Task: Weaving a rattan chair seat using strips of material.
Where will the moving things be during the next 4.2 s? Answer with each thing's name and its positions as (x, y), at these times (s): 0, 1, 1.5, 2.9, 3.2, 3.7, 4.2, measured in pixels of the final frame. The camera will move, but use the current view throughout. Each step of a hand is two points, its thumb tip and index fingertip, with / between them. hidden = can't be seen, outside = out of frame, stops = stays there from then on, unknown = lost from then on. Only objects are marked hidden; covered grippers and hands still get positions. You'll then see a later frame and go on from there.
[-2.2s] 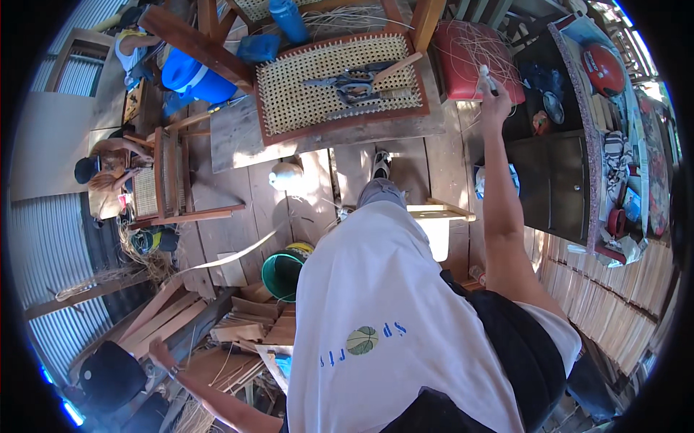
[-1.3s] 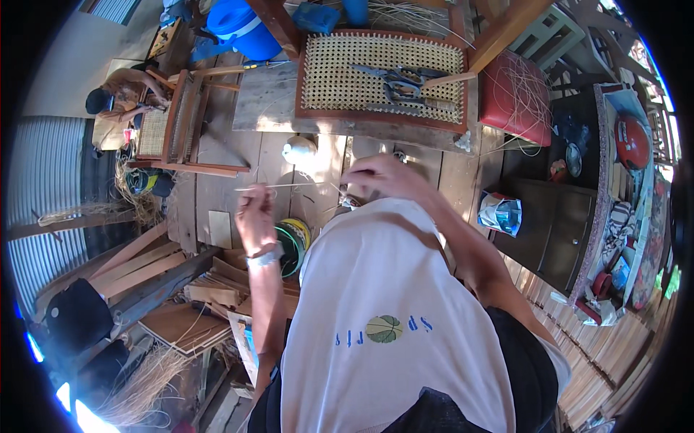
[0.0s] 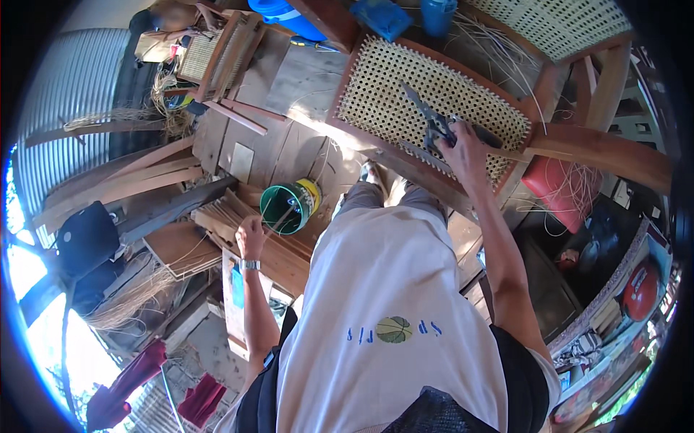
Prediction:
long thin rattan strip: (278, 222) (279, 216) hidden (359, 122) stops
black and blue scissors: (430, 119) (306, 83) stops
small dark-handled knife: hidden hidden (455, 113) (371, 126) (370, 126) stops
left hand: (259, 218)/(260, 218) (273, 195)/(275, 196) (336, 121)/(334, 119) (348, 121)/(347, 121) stops
right hand: (438, 139)/(447, 131) (470, 123)/(470, 106) (455, 121)/(456, 110) (373, 128)/(373, 126) stops

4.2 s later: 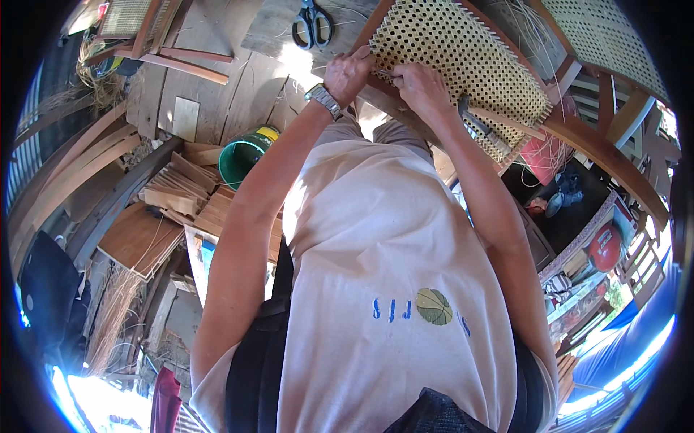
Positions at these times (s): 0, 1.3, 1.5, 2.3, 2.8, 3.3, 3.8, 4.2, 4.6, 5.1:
long thin rattan strip: (382, 71) (422, 66) (402, 61) (383, 68) (387, 70) (426, 65) (398, 62) (392, 66) (396, 67) (431, 63)
small dark-handled knife: (388, 74) (447, 59) (436, 61) (393, 71) (397, 72) (402, 70) (407, 68) hidden hidden hidden
left hand: (368, 68)/(367, 68) (406, 68)/(406, 63) (386, 60)/(383, 57) (367, 63)/(367, 61) (372, 63)/(372, 63) (411, 69)/(410, 63) (388, 57)/(384, 56) (379, 62)/(374, 60) (385, 65)/(380, 63) (418, 68)/(416, 61)
right hand: (400, 81)/(397, 76) (429, 66)/(437, 70) (415, 72)/(422, 74) (406, 74)/(407, 71) (401, 71)/(403, 69) (437, 70)/(454, 75) (421, 72)/(421, 70) (413, 70)/(413, 69) (412, 68)/(413, 67) (442, 68)/(456, 73)

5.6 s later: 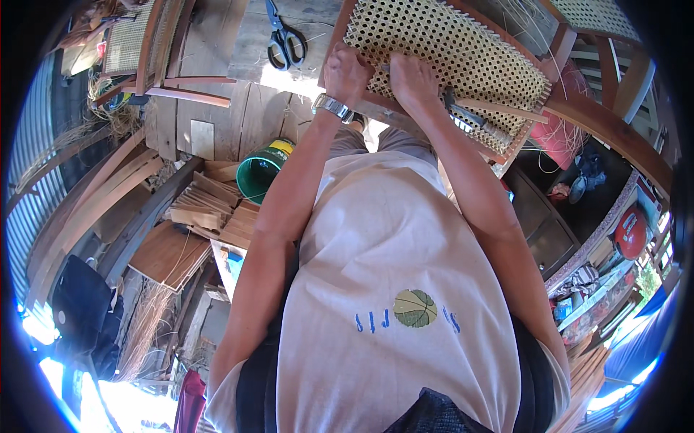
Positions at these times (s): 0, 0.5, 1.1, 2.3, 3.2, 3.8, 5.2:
long thin rattan strip: (381, 66) (385, 63) (368, 95) (400, 61) (360, 151) (357, 136) (345, 110)
black and blue scissors: (282, 38) (282, 38) (282, 38) (282, 38) (282, 38) (282, 38) (311, 52)
small dark-handled knife: (386, 68) (388, 64) (390, 58) (525, 36) (494, 141) (528, 144) (347, 40)
left hand: (363, 63)/(360, 62) (377, 69)/(373, 65) (352, 126)/(349, 125) (303, 105)/(298, 104) (325, 117)/(322, 117) (316, 117)/(310, 117) (338, 135)/(345, 129)
right hand: (399, 67)/(399, 66) (395, 63)/(403, 61) (395, 66)/(400, 57) (515, 45)/(524, 45) (491, 143)/(493, 136) (518, 141)/(519, 136) (326, 66)/(338, 69)

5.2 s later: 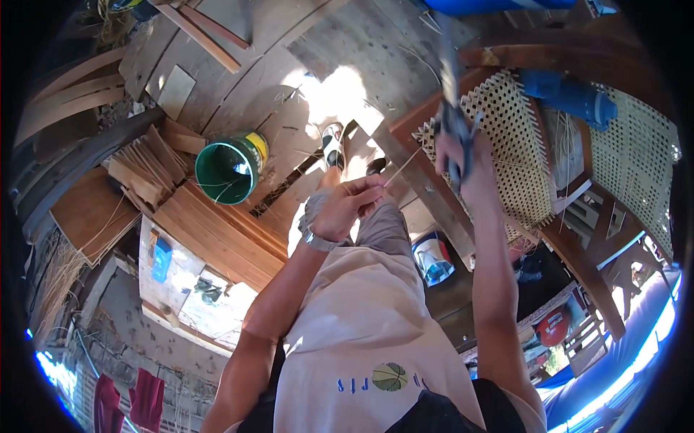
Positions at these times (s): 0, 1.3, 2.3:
long thin rattan strip: (401, 168) (351, 164) (283, 226)
black and blue scissors: (452, 114) (419, 134) (358, 91)
small dark-handled knife: (476, 122) hidden (381, 194)
left hand: (381, 191)/(389, 187) (358, 197)/(362, 193) (357, 216)/(353, 205)
right hand: (445, 133)/(437, 134) (406, 154)/(426, 148) (373, 215)/(376, 206)

